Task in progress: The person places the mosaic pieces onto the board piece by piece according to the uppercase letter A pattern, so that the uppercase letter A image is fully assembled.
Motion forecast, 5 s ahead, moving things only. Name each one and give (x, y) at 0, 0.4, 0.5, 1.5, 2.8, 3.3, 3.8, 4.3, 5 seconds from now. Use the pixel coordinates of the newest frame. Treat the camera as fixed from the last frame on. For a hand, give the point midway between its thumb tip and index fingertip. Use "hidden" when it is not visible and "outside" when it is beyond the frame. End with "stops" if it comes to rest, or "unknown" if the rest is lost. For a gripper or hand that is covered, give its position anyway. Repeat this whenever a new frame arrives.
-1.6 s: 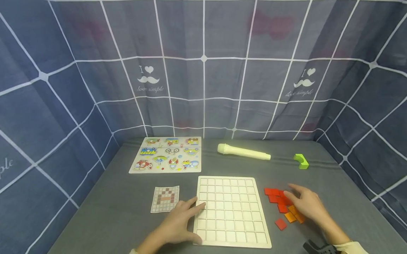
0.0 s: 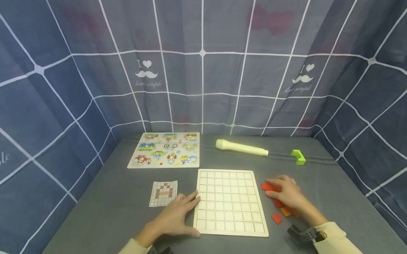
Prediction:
red square mosaic tile: (266, 186) (266, 186) (266, 187) (267, 186) (263, 183) (260, 182) (248, 175) (228, 174) (226, 173)
right hand: (266, 188) (266, 189) (266, 189) (268, 189) (263, 185) (260, 183) (247, 178) (227, 176) (225, 176)

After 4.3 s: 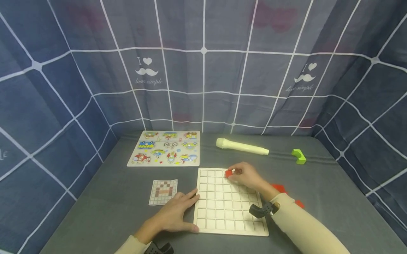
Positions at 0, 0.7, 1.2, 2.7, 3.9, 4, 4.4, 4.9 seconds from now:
right hand: (228, 176) (225, 175) (225, 175) (250, 176) (274, 184) stops

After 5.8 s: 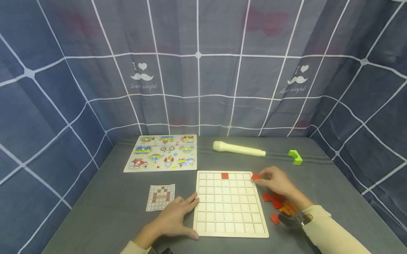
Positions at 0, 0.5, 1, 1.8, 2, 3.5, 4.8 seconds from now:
red square mosaic tile: (256, 177) (248, 178) (244, 178) (223, 183) (221, 183) stops
right hand: (258, 180) (249, 181) (244, 182) (223, 186) (222, 187) (218, 185) (217, 186)

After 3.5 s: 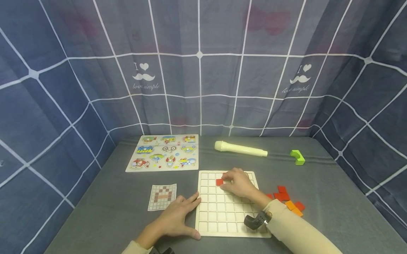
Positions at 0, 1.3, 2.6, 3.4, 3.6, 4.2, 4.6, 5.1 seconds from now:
red square mosaic tile: (282, 189) (282, 189) (283, 188) (282, 184) (282, 185) (281, 183) (274, 180) (263, 177)
right hand: (220, 185) (219, 186) (282, 189) (284, 188) (284, 189) (282, 187) (275, 184) (264, 180)

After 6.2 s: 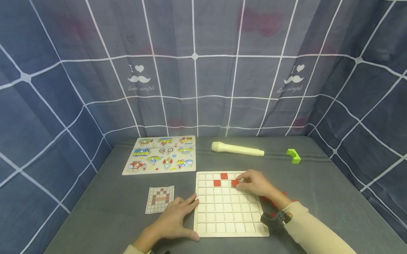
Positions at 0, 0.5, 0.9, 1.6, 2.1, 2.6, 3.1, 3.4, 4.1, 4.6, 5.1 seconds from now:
right hand: (235, 186) (234, 184) (234, 184) (234, 184) (233, 184) (232, 184) (232, 184) (233, 184) (245, 176) (284, 180) (269, 198)

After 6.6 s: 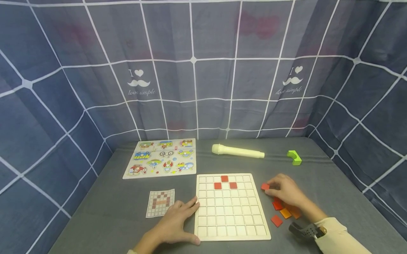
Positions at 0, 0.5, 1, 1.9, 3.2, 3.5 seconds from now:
red square mosaic tile: (265, 186) (259, 184) (258, 184) (228, 191) (212, 192) (212, 192)
right hand: (266, 191) (260, 188) (259, 187) (229, 196) (212, 194) (211, 196)

